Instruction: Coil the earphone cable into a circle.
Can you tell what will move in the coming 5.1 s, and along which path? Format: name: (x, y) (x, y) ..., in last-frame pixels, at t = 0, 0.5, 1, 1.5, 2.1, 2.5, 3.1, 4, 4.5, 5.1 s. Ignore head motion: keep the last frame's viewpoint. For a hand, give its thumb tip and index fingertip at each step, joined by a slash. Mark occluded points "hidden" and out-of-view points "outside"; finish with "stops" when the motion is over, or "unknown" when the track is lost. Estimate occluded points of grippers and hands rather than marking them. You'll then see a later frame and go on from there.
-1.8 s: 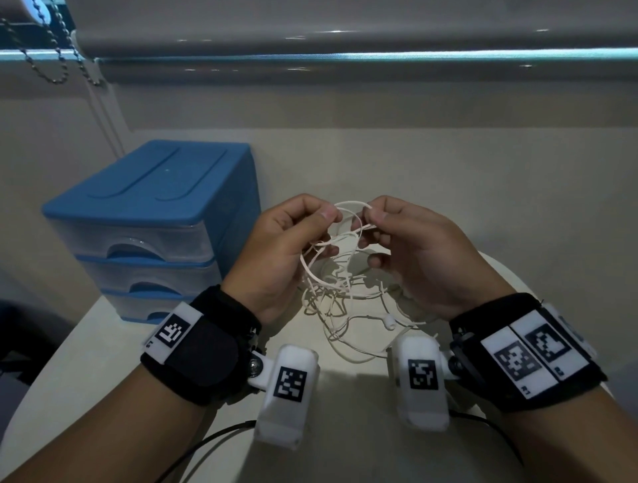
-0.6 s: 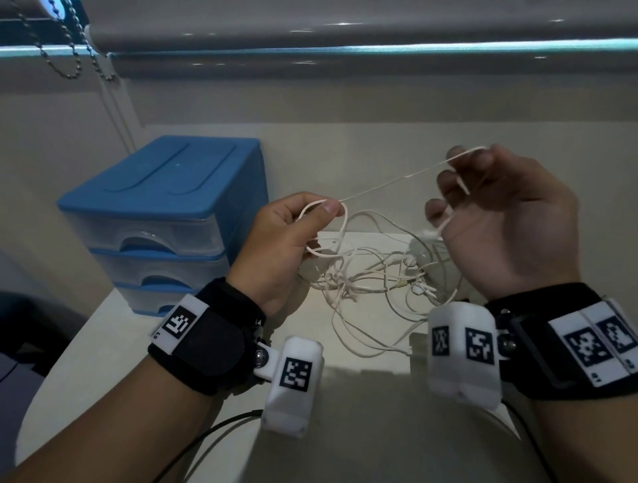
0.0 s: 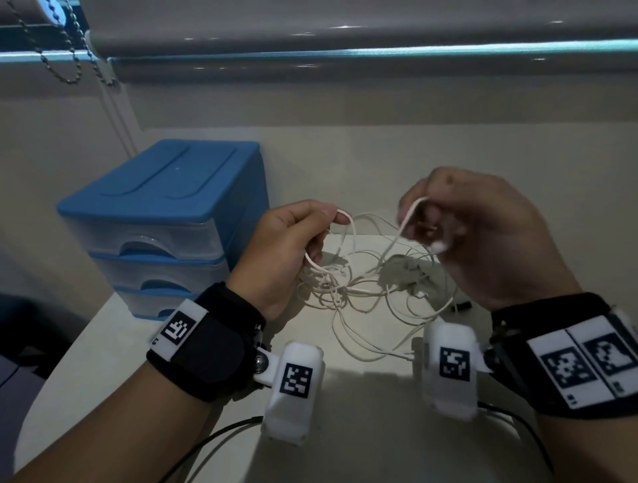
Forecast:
white wired earphones: (359, 254) (348, 261) (367, 246) (386, 245) (377, 258) (375, 252) (351, 260) (460, 124) (448, 124) (511, 202)
left hand: (328, 213)/(346, 223) (353, 215)/(359, 224) (340, 203)/(351, 202) (335, 202)/(324, 252) (344, 228)/(368, 216) (362, 231)/(358, 239) (347, 214)/(339, 226) outside outside (297, 33)/outside
right hand: (431, 198)/(429, 226) (355, 245)/(364, 255) (418, 207)/(393, 189) (457, 179)/(461, 151) (416, 203)/(410, 190) (427, 187)/(415, 171) (345, 229)/(353, 233) (497, 90)/(527, 113) (487, 184)/(486, 203) (522, 200)/(536, 215)

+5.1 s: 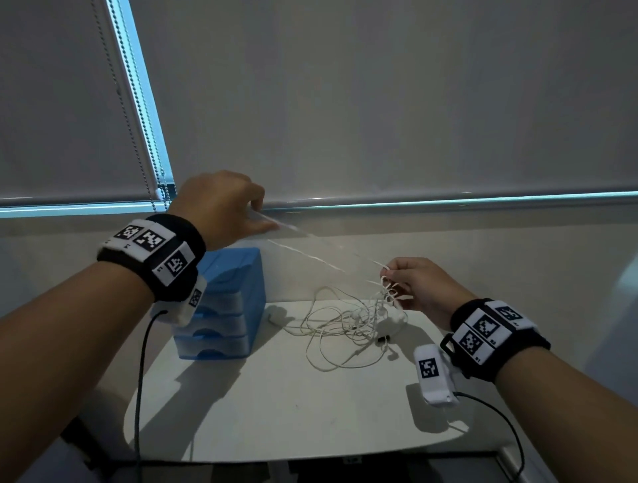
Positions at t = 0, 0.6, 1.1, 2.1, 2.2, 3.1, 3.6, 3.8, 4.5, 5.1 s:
white wired earphones: (369, 277) (355, 293) (329, 289) (305, 290) (305, 289) (315, 298) (313, 307) (314, 317) (310, 301) (345, 308)
left hand: (281, 223)/(254, 211) (320, 276)/(318, 271) (341, 303)/(329, 303) (297, 281)/(300, 283) (297, 282)/(302, 285) (300, 294)/(306, 300) (296, 295)/(314, 298) (311, 287)/(323, 299) (286, 279)/(294, 284) (297, 289)/(305, 289)
right hand: (384, 275)/(384, 281) (357, 274)/(357, 280) (337, 278)/(336, 283) (314, 319)/(320, 327) (315, 316)/(326, 328) (319, 285)/(328, 292) (321, 304)/(321, 306) (318, 307)/(318, 310) (362, 266)/(359, 277) (391, 258)/(388, 265)

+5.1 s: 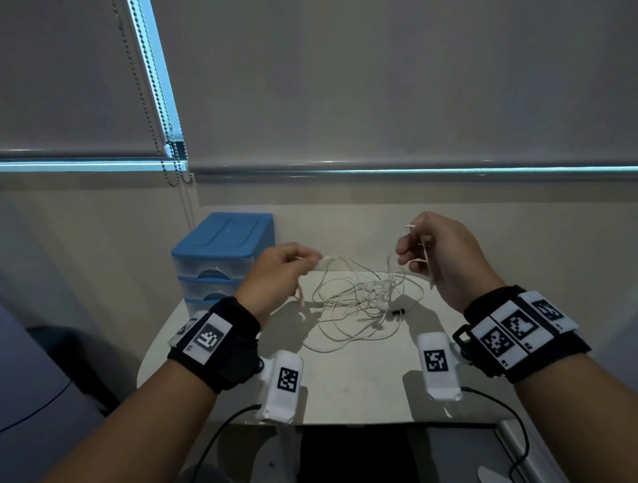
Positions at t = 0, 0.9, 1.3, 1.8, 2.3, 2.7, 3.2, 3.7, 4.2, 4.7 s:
white wired earphones: (364, 279) (353, 266) (342, 277) (341, 272) (340, 263) (357, 260) (380, 199) (401, 274) (330, 268) (337, 250)
left hand: (313, 256)/(322, 257) (316, 252)/(321, 257) (311, 225)/(317, 231) (313, 205)/(324, 205) (241, 163)/(253, 140) (332, 224)/(324, 192) (310, 232)/(327, 231) (312, 254)/(315, 261) (318, 231)/(323, 252) (315, 247)/(319, 261)
right hand: (417, 228)/(413, 235) (428, 230)/(420, 236) (385, 301)/(384, 311) (347, 285)/(351, 303) (370, 279)/(372, 299) (359, 226)/(352, 241) (450, 144)/(436, 154) (416, 236)/(404, 248) (355, 283)/(344, 261) (355, 243)/(359, 268)

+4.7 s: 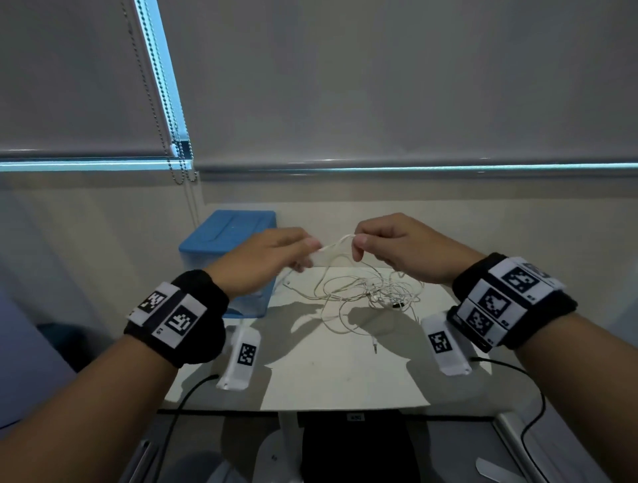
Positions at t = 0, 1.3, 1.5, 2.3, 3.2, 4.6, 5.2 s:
white wired earphones: (339, 244) (340, 232) (342, 214) (322, 245) (345, 252) (305, 239) (312, 219)
left hand: (319, 241)/(322, 254) (338, 217)/(351, 247) (325, 221)/(317, 248) (303, 228)/(319, 210) (332, 251)/(349, 225) (297, 203)/(304, 188) (306, 198)/(335, 192)
right hand: (357, 237)/(360, 261) (367, 185)/(365, 206) (379, 180)/(379, 202) (374, 293)/(383, 313) (372, 212)/(383, 239) (328, 278)/(343, 301) (346, 226)/(353, 249)

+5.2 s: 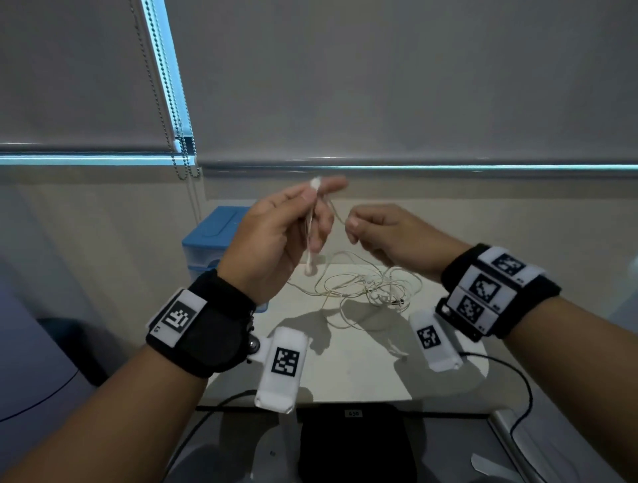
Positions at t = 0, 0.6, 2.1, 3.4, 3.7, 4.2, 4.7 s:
white wired earphones: (316, 214) (341, 218) (326, 250) (322, 241) (316, 253) (299, 288) (291, 329)
left hand: (311, 194)/(340, 188) (327, 212)/(356, 230) (318, 233)/(324, 233) (307, 230)/(314, 217) (307, 255)/(317, 236) (288, 286)/(294, 286) (279, 302)/(283, 314)
right hand: (349, 222)/(356, 244) (357, 202)/(363, 226) (349, 242)/(350, 245) (338, 237)/(342, 215) (328, 261)/(324, 244) (313, 294)/(306, 287) (303, 319)/(294, 320)

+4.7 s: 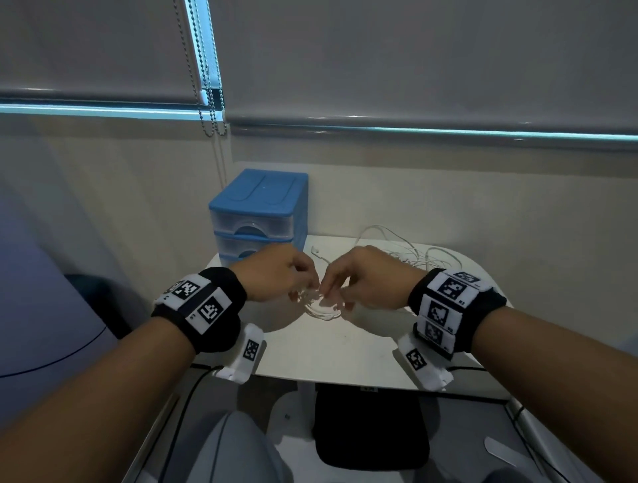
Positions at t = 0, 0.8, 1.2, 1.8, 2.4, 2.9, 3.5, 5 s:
white wired earphones: (404, 254) (404, 254) (413, 269) (459, 252) (418, 195) (396, 234) (426, 251) (466, 153)
left hand: (311, 277)/(315, 289) (319, 280)/(312, 282) (380, 295)/(384, 282) (397, 224)/(390, 243) (358, 177)/(358, 213) (341, 178)/(347, 202) (350, 215)/(360, 213) (433, 158)/(433, 155)
right hand: (336, 296)/(327, 297) (364, 279)/(358, 276) (415, 313)/(416, 306) (465, 172)/(470, 182) (507, 125)/(520, 128) (436, 277)/(429, 272) (445, 213)/(450, 224) (445, 124)/(440, 154)

